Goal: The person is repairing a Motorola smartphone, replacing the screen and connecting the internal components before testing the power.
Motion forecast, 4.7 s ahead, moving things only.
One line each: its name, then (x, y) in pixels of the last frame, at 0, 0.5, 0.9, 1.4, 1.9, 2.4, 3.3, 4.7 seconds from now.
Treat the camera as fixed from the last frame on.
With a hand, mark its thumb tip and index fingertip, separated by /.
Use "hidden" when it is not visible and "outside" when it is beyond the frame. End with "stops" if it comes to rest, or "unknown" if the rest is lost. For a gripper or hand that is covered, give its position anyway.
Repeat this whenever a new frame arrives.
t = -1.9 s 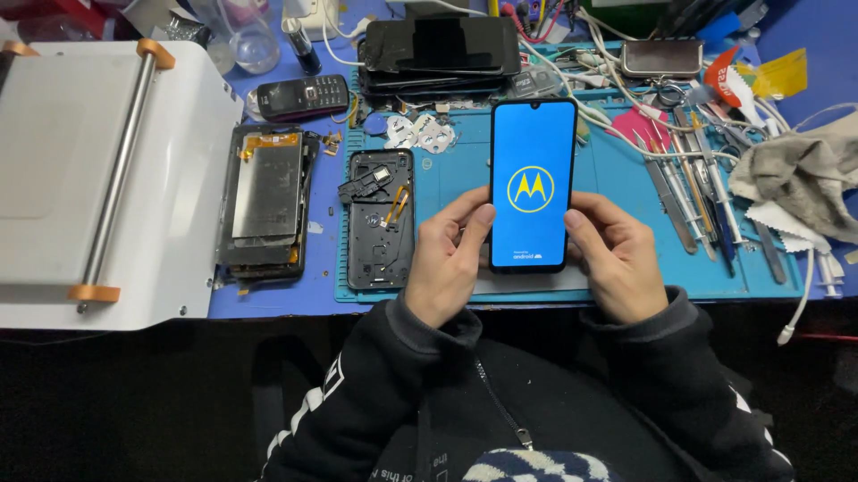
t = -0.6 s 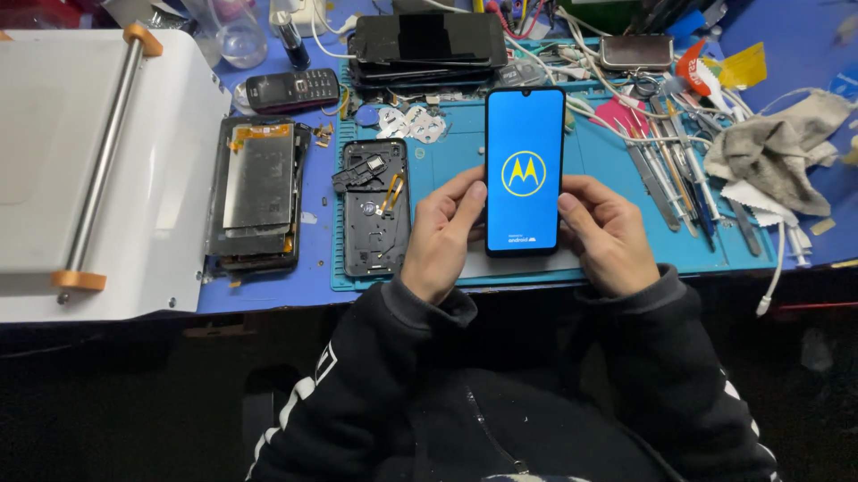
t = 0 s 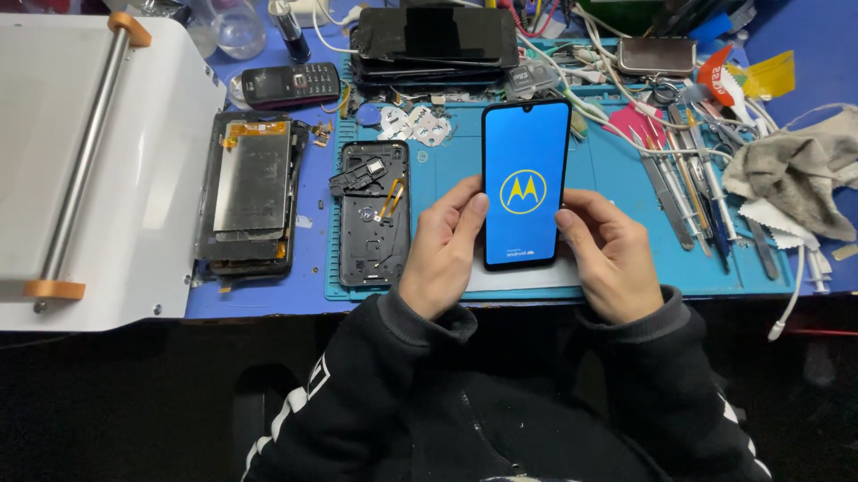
right hand: (560, 218)/(548, 201) (633, 224)/(652, 194) (671, 214)/(633, 282) (633, 212)/(617, 267) (604, 209)/(594, 250) (600, 212)/(591, 253) (595, 211)/(590, 252) (576, 211)/(573, 218)

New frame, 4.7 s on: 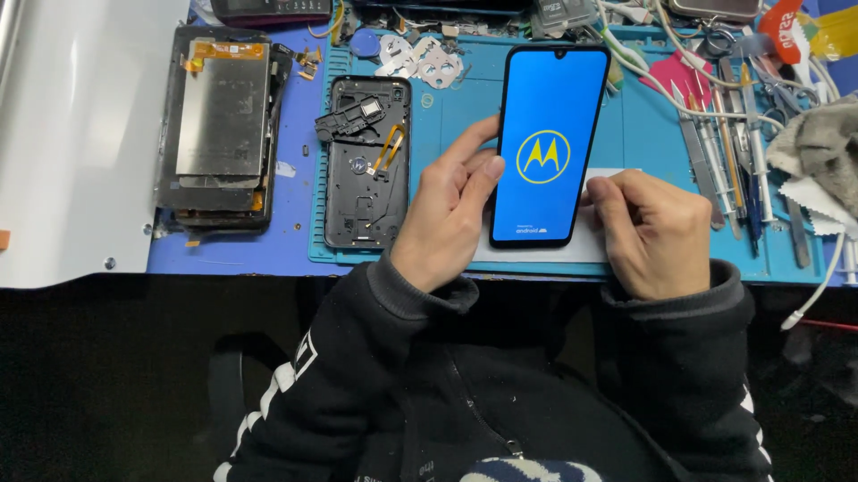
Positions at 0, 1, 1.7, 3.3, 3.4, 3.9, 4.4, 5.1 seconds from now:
right hand: (598, 181)/(593, 188) (578, 205)/(589, 196) (580, 203)/(590, 196) (592, 192)/(594, 174) (592, 191)/(593, 175) (593, 190)/(594, 175) (592, 189)/(594, 174) (564, 216)/(588, 185)

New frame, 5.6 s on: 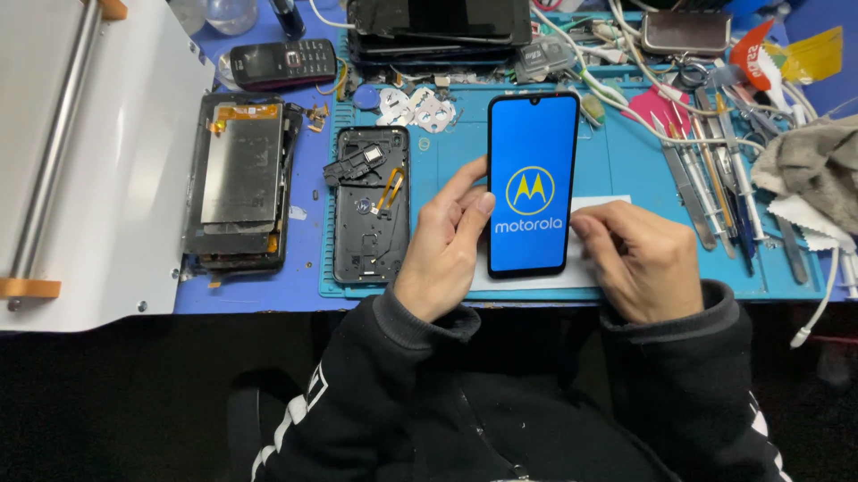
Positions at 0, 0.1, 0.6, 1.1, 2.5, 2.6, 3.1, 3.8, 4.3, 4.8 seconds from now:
right hand: (580, 216)/(578, 214) (567, 229)/(577, 218) (569, 228)/(572, 219) (580, 218)/(579, 215) (573, 218)/(576, 214) (574, 218)/(577, 216) (577, 219)/(580, 217) (523, 239)/(625, 86) (566, 161)/(610, 89) (582, 193)/(584, 191)

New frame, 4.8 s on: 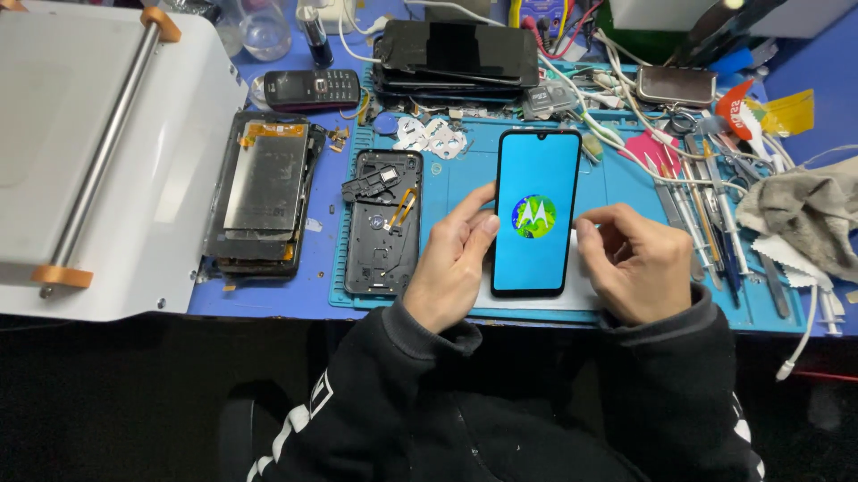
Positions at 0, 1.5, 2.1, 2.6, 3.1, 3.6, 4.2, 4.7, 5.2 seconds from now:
right hand: (582, 223)/(584, 222) (572, 231)/(575, 223) (574, 230)/(577, 220) (542, 268)/(597, 169) (585, 219)/(578, 208) (576, 226)/(574, 214) stops

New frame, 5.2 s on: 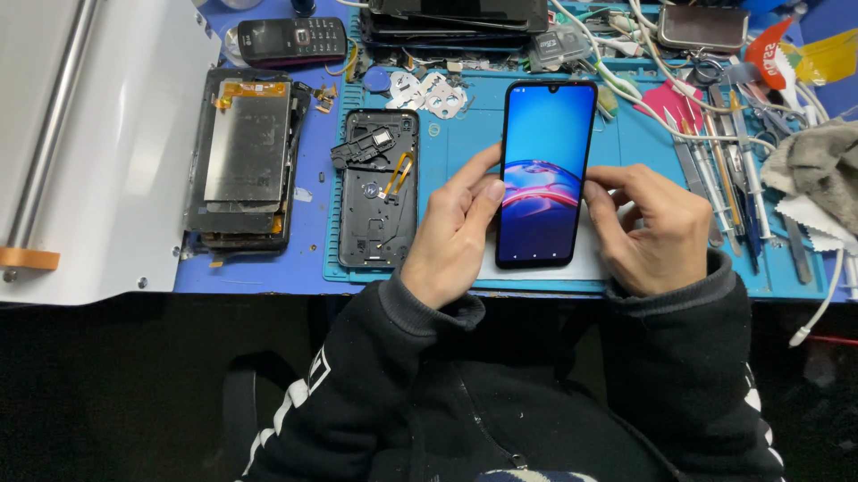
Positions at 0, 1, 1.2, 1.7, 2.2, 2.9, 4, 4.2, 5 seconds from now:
right hand: (589, 186)/(590, 175) (542, 205)/(576, 135) (544, 228)/(570, 166) (531, 222)/(565, 152) (543, 254)/(567, 221) (528, 225)/(569, 150) (529, 196)/(579, 107) (524, 192)/(572, 106) (528, 190)/(579, 107)

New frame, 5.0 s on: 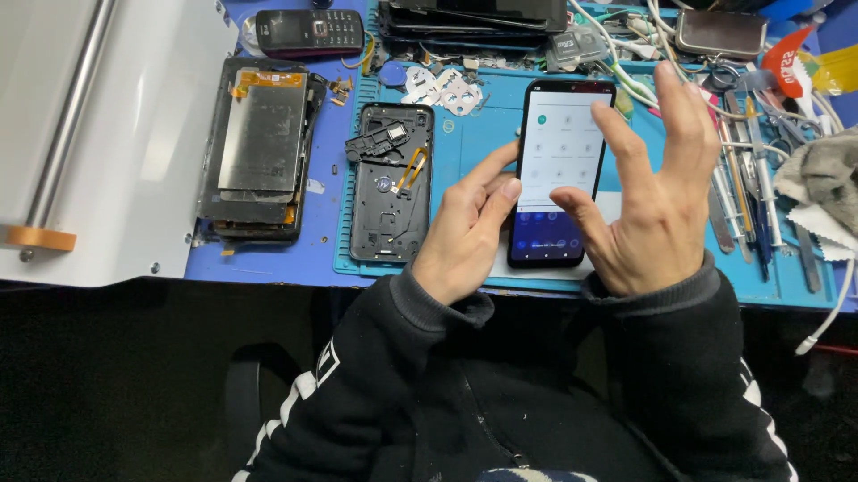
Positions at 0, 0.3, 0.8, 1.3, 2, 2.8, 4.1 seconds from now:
right hand: (547, 187)/(604, 104) (530, 192)/(574, 111) (509, 199)/(537, 111) (544, 196)/(588, 116) (538, 203)/(577, 121) (585, 211)/(600, 173) (567, 228)/(577, 196)

